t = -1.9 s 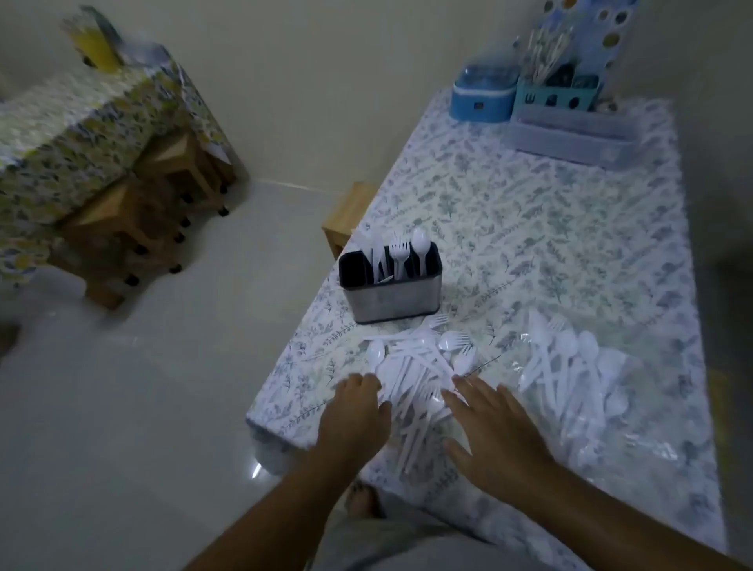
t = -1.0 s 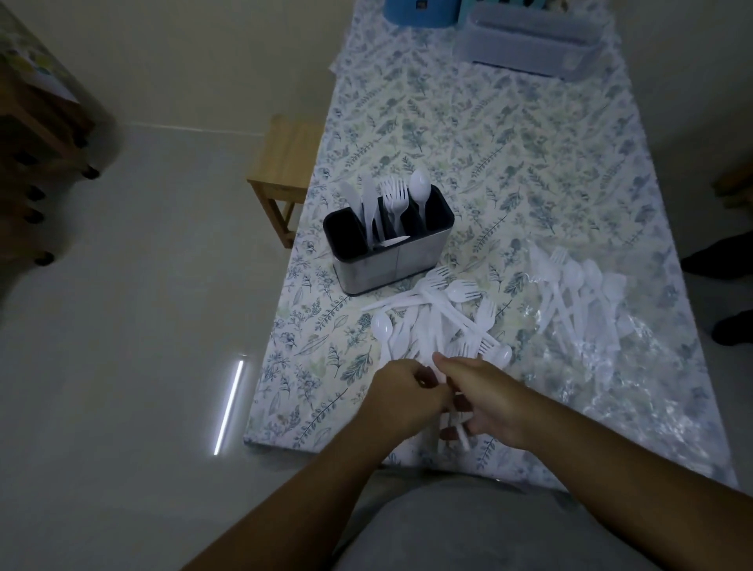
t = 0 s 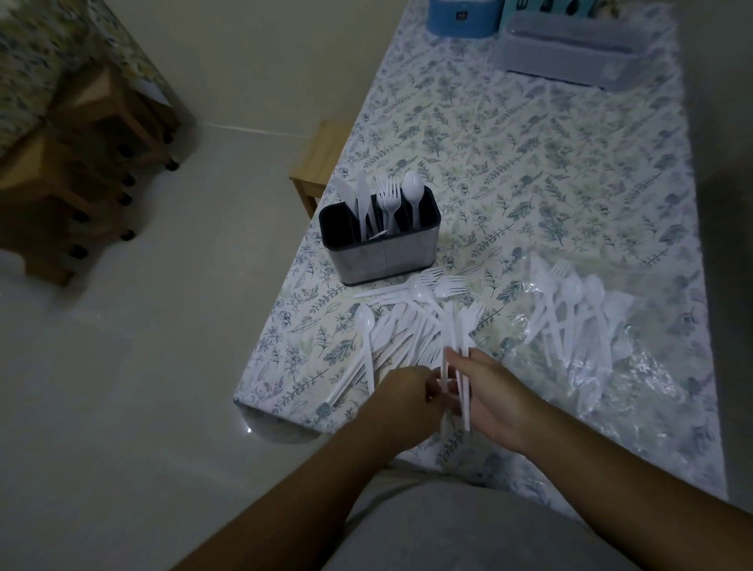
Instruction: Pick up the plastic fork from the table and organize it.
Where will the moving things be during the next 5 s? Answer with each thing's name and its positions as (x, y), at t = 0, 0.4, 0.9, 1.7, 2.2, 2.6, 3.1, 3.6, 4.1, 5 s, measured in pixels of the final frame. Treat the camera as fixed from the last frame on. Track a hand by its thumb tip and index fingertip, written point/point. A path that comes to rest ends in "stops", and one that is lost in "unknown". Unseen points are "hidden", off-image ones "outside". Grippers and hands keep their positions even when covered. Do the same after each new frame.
bunch of white plastic knives: (456, 365) (478, 388) (457, 374) (472, 392) (471, 389) (472, 390) (470, 390) (455, 393) (448, 387) (459, 388)
white plastic spoon: (367, 344) (367, 344) (367, 344) (367, 344) (367, 344) (367, 344) (367, 344) (361, 331) (324, 322) (316, 334)
left hand: (446, 389)/(435, 399) (414, 358)/(401, 366) (430, 387)/(423, 407) (407, 362)/(397, 355) (417, 369)/(403, 373) (417, 368)/(410, 376) (414, 358)/(411, 371) (374, 361)/(363, 361) (365, 352)/(348, 339) (394, 377)/(379, 371)
right hand: (444, 360)/(436, 363) (468, 374)/(461, 378) (436, 353)/(433, 360) (450, 372)/(448, 374) (449, 367)/(444, 368) (452, 363)/(447, 374) (440, 369)/(442, 370) (426, 369)/(429, 381) (423, 376)/(425, 375) (432, 378)/(431, 374)

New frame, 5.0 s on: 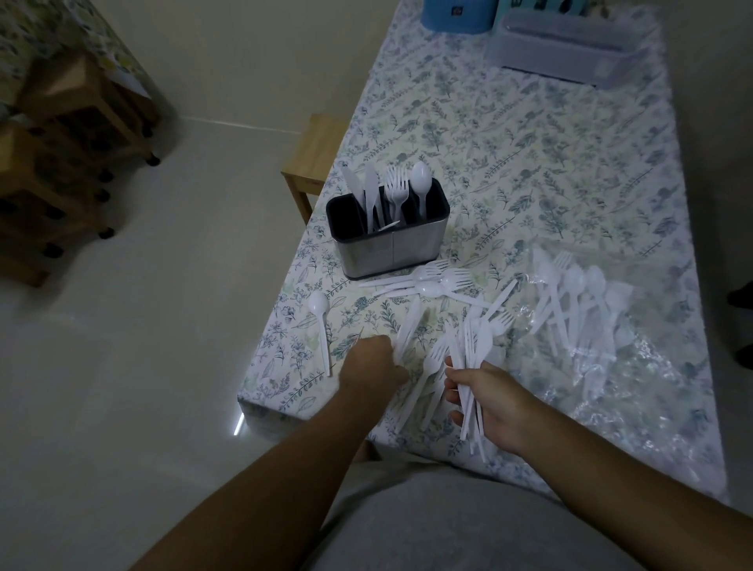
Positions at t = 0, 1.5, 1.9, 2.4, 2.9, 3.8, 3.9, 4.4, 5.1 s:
bunch of white plastic knives: (471, 379) (484, 321) (514, 373) (516, 377) (516, 378) (520, 383) (523, 380) (496, 357) (521, 371)
left hand: (403, 370)/(389, 364) (421, 314)/(447, 321) (426, 389)/(416, 394) (430, 367)/(422, 369) (431, 358)/(418, 372) (440, 352)/(431, 355) (435, 348)/(427, 355) (449, 376)/(451, 393) (456, 348)/(443, 318)
right hand: (443, 369)/(441, 365) (458, 314)/(451, 321) (480, 368)/(489, 367) (481, 354)/(485, 367) (480, 363)/(475, 367) (490, 357)/(492, 377) (485, 359)/(494, 376) (467, 337)/(457, 350) (489, 356)/(495, 371)

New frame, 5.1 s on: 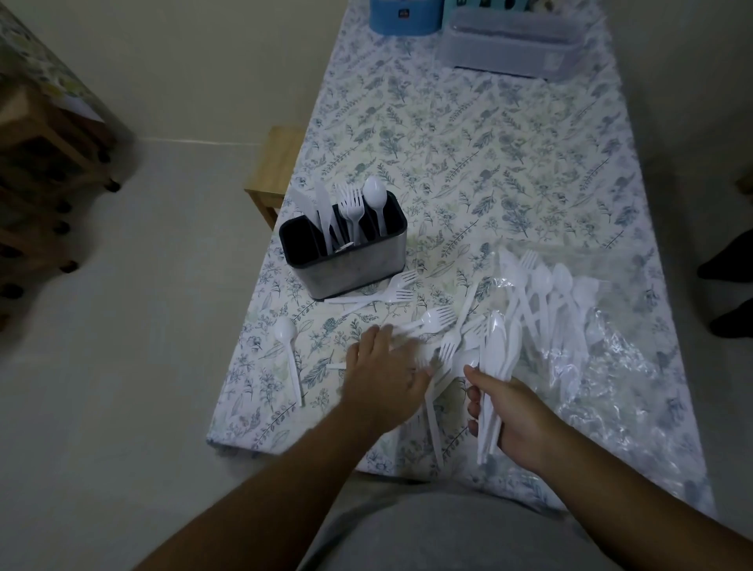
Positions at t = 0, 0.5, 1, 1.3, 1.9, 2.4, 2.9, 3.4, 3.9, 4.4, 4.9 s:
bunch of white plastic knives: (494, 383) (509, 387) (505, 393) (491, 391) (480, 381) (495, 385) (498, 387) (480, 379) (440, 314) (411, 310) (403, 312)
white plastic spoon: (291, 357) (291, 357) (291, 357) (291, 357) (325, 355) (350, 361) (343, 344) (372, 349) (356, 362) stops
white plastic spoon: (449, 381) (449, 381) (449, 381) (449, 381) (449, 381) (453, 356) (434, 382) stops
left hand: (427, 365)/(413, 333) (429, 359)/(421, 316) (370, 358)/(346, 321) (399, 380)/(367, 340) (370, 391)/(329, 357) (451, 370)/(435, 327) (408, 356)/(381, 314) (402, 373)/(377, 343) (365, 335)/(412, 338) (431, 319)/(426, 330) (398, 306)/(408, 318)
right hand: (461, 370)/(467, 385) (474, 380)/(474, 377) (470, 386)/(472, 387) (455, 382)/(457, 386) (450, 379)/(444, 375) (459, 379)/(457, 382) (464, 366)/(463, 388) (440, 364)/(449, 379) (405, 303)/(405, 313) (396, 355)/(405, 322) (399, 303)/(374, 323)

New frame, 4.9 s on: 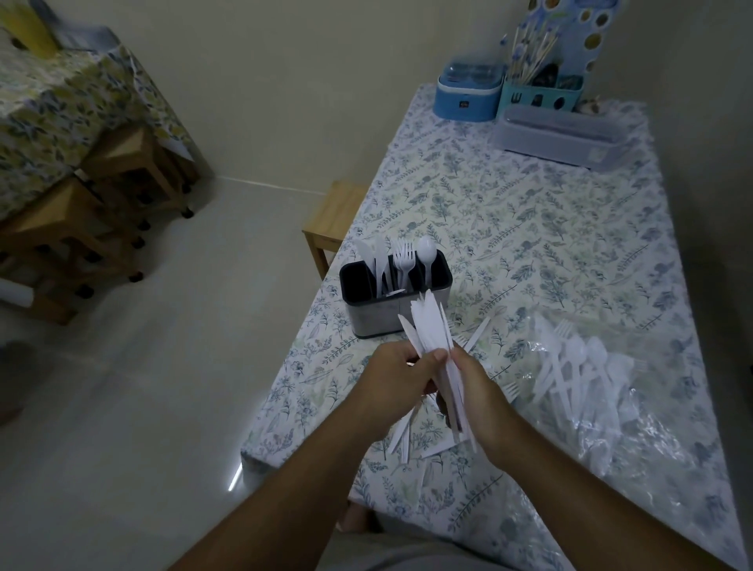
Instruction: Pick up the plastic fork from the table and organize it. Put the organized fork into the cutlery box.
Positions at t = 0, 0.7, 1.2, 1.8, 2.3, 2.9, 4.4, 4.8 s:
bunch of white plastic knives: (440, 359) (412, 334) (388, 237) (386, 268) (379, 262) stops
stack of white plastic forks: hidden hidden hidden hidden hidden (453, 404) (541, 440) (538, 431)
white plastic spoon: (464, 430) (464, 430) (464, 430) (464, 430) (464, 430) (464, 430) (498, 414) (489, 443)
left hand: (439, 351)/(447, 364) (401, 325)/(416, 336) (371, 230)/(381, 240) (369, 276)/(373, 283) (363, 278)/(375, 268) (413, 404)/(408, 400) (468, 434)/(463, 428) (479, 422)/(471, 418)
right hand: (441, 348)/(417, 362) (407, 332)/(394, 339) (378, 231)/(375, 231) (381, 277)/(392, 284) (406, 272)/(403, 258) (448, 396)/(449, 383) (534, 421)/(521, 415) (531, 415)/(520, 413)

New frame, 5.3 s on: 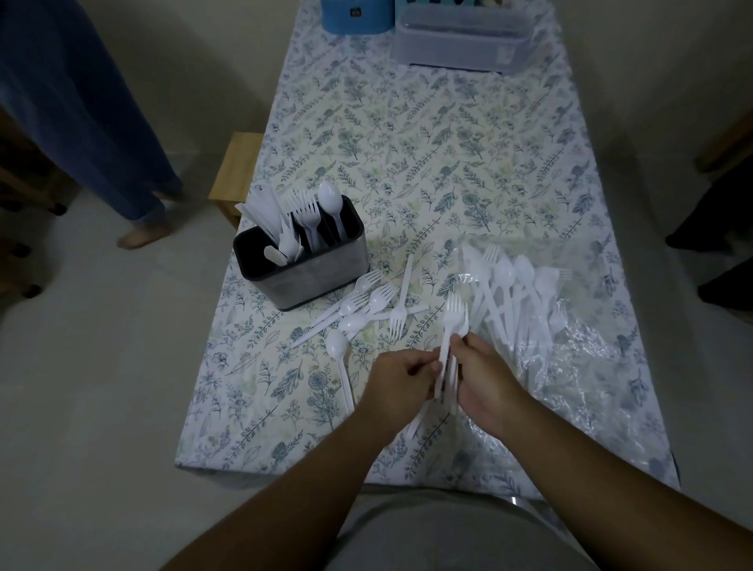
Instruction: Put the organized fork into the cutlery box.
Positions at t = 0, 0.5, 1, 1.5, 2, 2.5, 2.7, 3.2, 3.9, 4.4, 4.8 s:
stack of white plastic forks: (456, 359) (448, 342) (455, 346) (399, 317) (381, 359) (408, 357) (409, 350) (399, 340) (397, 346) (393, 351) (393, 360)
white plastic fork: (404, 297) (404, 297) (402, 291) (373, 320) hidden hidden hidden hidden hidden hidden hidden
white plastic fork: (332, 318) (332, 318) (332, 318) (332, 318) (332, 318) (331, 313) (332, 304) (382, 335) (376, 338) hidden hidden
left hand: (431, 365)/(444, 360) (427, 333)/(421, 340) (401, 324)/(392, 323) (366, 325)/(361, 339) (327, 323)/(359, 351) (304, 330)/(306, 331) (324, 337)/(329, 337) (382, 367)/(383, 349) (384, 362)/(381, 385) (386, 371)/(392, 372) (383, 368)/(389, 385)
right hand: (451, 339)/(433, 347) (440, 332)/(425, 320) (440, 337)/(433, 335) (400, 323)/(395, 309) (380, 365)/(379, 375) (389, 353)/(384, 358) (388, 349)/(384, 347) (384, 350)/(374, 340) (383, 353)/(371, 345) (390, 351)/(375, 356) (384, 359)/(371, 355)

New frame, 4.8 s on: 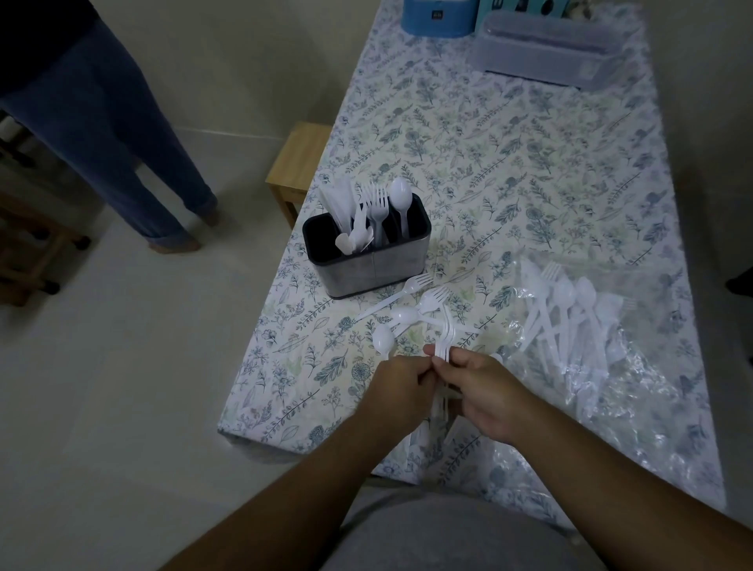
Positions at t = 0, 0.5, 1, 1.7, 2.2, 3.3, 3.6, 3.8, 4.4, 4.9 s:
stack of white plastic forks: (442, 363) (457, 356) (464, 342) (464, 351) (469, 351) (456, 369) (466, 355) (468, 336) (458, 339) (448, 338)
white plastic fork: (420, 310) (420, 310) (427, 309) (427, 311) (429, 296) hidden hidden hidden hidden hidden
white plastic fork: (397, 295) (397, 295) (397, 295) (397, 295) (397, 295) (403, 292) (415, 290) (447, 305) hidden hidden
left hand: (431, 369)/(436, 388) (414, 334)/(410, 297) (406, 321)/(403, 311) (413, 317)/(413, 308) (419, 304)/(423, 315) (381, 305)/(385, 298) (392, 302)/(399, 297) (425, 327)/(436, 303) (448, 346)/(462, 343) (451, 347)/(458, 347)
right hand: (434, 361)/(421, 354) (446, 350)/(437, 345) (455, 337)/(446, 331) (454, 346)/(445, 340) (461, 344)/(451, 338) (445, 367)/(439, 359) (452, 352)/(447, 345) (453, 336)/(446, 332) (447, 336)/(439, 348) (453, 341)/(435, 354)

